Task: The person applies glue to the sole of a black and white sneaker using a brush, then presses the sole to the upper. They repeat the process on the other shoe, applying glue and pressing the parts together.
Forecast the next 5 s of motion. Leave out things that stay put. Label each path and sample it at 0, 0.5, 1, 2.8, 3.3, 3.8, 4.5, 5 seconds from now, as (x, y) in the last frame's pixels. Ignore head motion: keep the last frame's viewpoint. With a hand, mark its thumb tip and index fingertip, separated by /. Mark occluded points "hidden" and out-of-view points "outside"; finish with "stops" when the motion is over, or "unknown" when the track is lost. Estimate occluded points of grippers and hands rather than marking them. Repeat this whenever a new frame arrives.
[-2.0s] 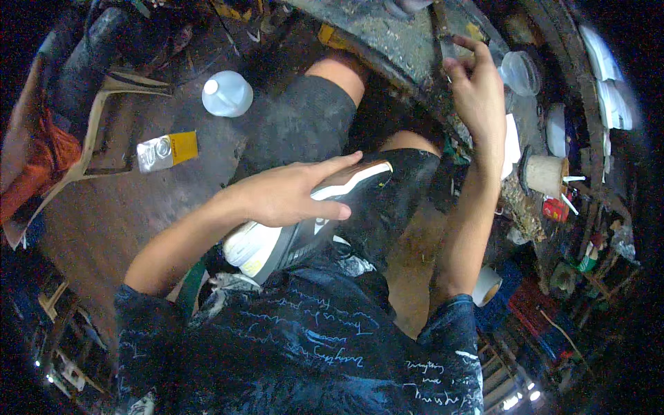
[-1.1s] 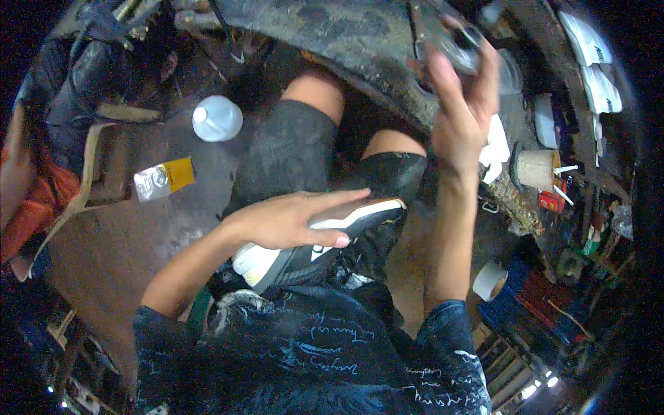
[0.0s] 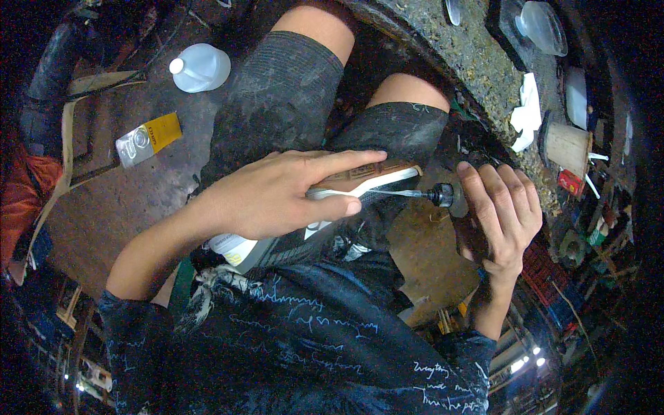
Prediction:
black and white sneaker: (309, 213) (310, 215) (310, 218) (297, 206) (297, 209) (299, 208) (304, 215) (303, 219)
glue bottle with thin nozzle: (464, 199) (460, 206) (457, 213) outside outside outside hidden hidden
wooden-handled knife: (453, 9) (453, 9) (453, 9) (453, 9) (453, 9) (521, 36) (453, 200) (446, 198)
left hand: (358, 208)/(374, 155) (355, 214)/(376, 155) (352, 217)/(375, 155) (344, 207)/(363, 144) (344, 208)/(362, 144) (343, 209)/(360, 145) (346, 214)/(361, 151) (347, 216)/(362, 153)
right hand: (462, 208)/(464, 163) (459, 205)/(461, 165) (459, 200)/(456, 179) outside outside (488, 34)/(485, 33) (395, 202)/(410, 188) (390, 194)/(409, 190)

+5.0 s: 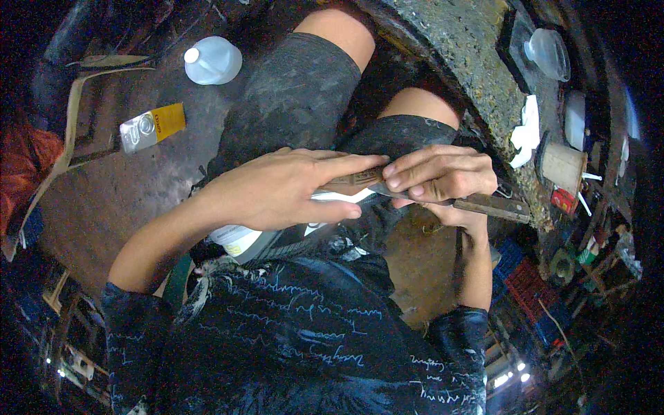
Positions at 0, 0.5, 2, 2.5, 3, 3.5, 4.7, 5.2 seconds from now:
wooden-handled knife: (452, 202) (442, 213) (422, 232) (419, 246) (422, 237) (408, 238) (406, 237) (395, 239)
right hand: (399, 197)/(417, 194) (393, 200)/(412, 205) (390, 224)/(405, 212) (385, 213)/(406, 223) (408, 230)/(422, 221) (380, 221)/(406, 221) (376, 228)/(397, 226) (365, 213)/(383, 218)

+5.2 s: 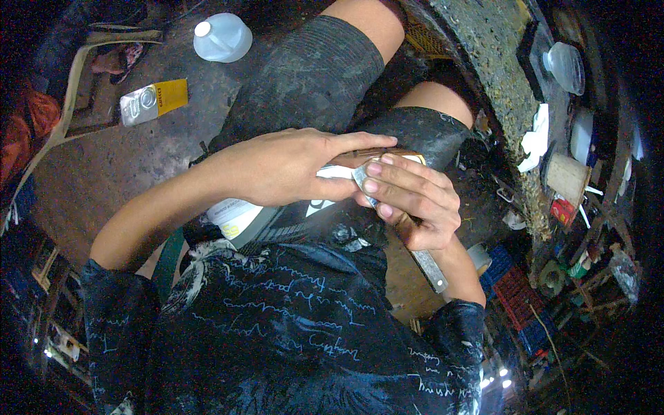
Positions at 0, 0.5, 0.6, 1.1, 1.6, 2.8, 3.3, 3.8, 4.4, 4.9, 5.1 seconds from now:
wooden-handled knife: (403, 230) (395, 233) (394, 233) (397, 231) (405, 235) (397, 236) (406, 234) (424, 237) (409, 235) (400, 240) (394, 235)
left hand: (357, 196)/(387, 140) (355, 199)/(387, 142) (357, 200)/(389, 140) (357, 197)/(385, 138) (358, 204)/(385, 145) (343, 201)/(382, 136) (350, 208)/(381, 143) (346, 181)/(352, 149) (341, 173)/(356, 145) (339, 178)/(366, 150) (330, 177)/(352, 147)
right hand: (372, 201)/(390, 207) (368, 212)/(390, 224) (367, 217)/(385, 222) (364, 202)/(383, 213) (410, 222)/(402, 223) (366, 193)/(389, 212) (383, 212)/(388, 206) (390, 207)/(409, 212) (377, 199)/(408, 215) (372, 202)/(393, 214) (367, 194)/(396, 217)

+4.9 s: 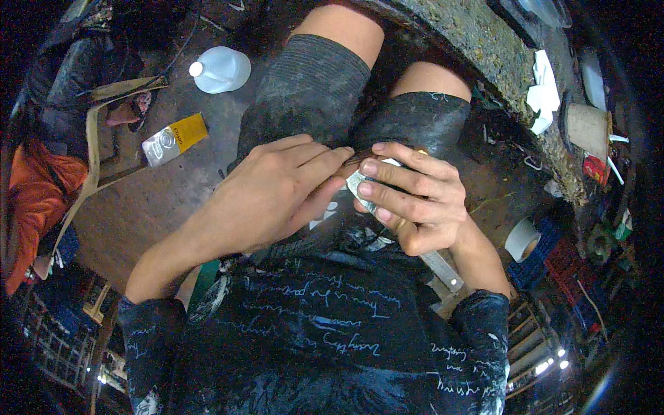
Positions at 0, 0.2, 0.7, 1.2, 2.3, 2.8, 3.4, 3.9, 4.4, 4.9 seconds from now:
black and white sneaker: (324, 205) (323, 204) (322, 204) (320, 202) (335, 192) (352, 187) (355, 188) (354, 192) (349, 184) (348, 189)
wooden-handled knife: (407, 234) (401, 230) (393, 233) (388, 233) (448, 219) (464, 242) (462, 249) (460, 232) (456, 208) (450, 216)
left hand: (334, 183)/(354, 151) (327, 184)/(342, 150) (327, 181)/(341, 154) (324, 179)/(339, 152) (338, 184)/(335, 161) (354, 200)/(381, 168) (362, 199)/(376, 168) (365, 188)/(376, 159) (363, 170)/(371, 149) (355, 174)/(364, 151)
right hand: (373, 200)/(394, 209) (367, 194)/(400, 211) (364, 196)/(398, 214) (365, 196)/(397, 218) (391, 199)/(420, 187) (412, 231)/(435, 225) (416, 232)/(418, 224) (393, 211)/(423, 200) (389, 188)/(424, 183) (386, 190)/(424, 192)

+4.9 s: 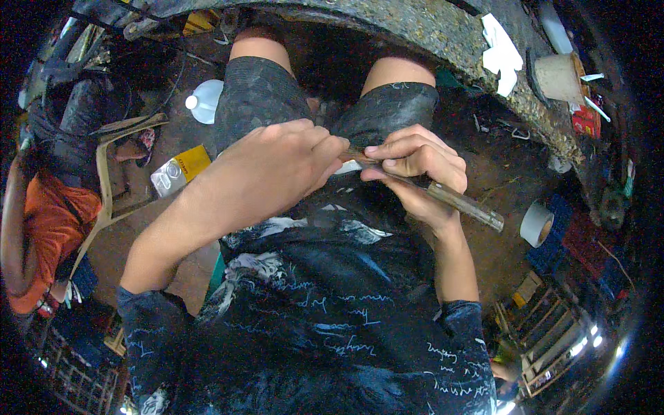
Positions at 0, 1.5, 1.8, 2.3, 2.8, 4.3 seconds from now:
glue bottle with thin nozzle: hidden outside (426, 38) (448, 220) (433, 213) (429, 216)
wooden-handled knife: (423, 187) hidden outside stops
left hand: (331, 167)/(337, 146) (329, 166)/(324, 156) (326, 165)/(322, 157) (328, 176)/(326, 164) (327, 176)/(326, 162) (324, 181)/(323, 168)
right hand: (361, 176)/(395, 169) outside (395, 60)/(406, 14) (428, 226)/(452, 186) (426, 222)/(440, 181) (422, 226)/(438, 183)

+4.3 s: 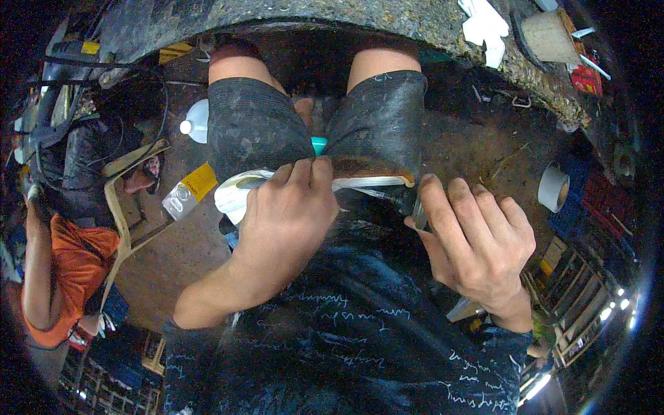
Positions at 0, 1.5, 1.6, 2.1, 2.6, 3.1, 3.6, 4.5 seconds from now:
black and white sneaker: (316, 199) (317, 200) (318, 200) (324, 191) (331, 191) (337, 192) (338, 194) (344, 195)
glue bottle with thin nozzle: (428, 213) (432, 216) (432, 216) (434, 184) (426, 195) (422, 192) (438, 199) (449, 225)
left hand: (320, 190)/(315, 178) (322, 192)/(312, 178) (322, 193)/(313, 180) (335, 190)/(324, 167) (337, 190)/(317, 182) (344, 195)/(322, 181) (335, 204)/(323, 188) (322, 206)/(334, 186)
right hand: (423, 223)/(432, 178) (427, 226)/(437, 182) (429, 227)/(441, 185) (410, 199)/(425, 159) (400, 211)/(416, 169) (398, 206)/(414, 167) (411, 216)/(431, 171) (448, 228)/(452, 198)

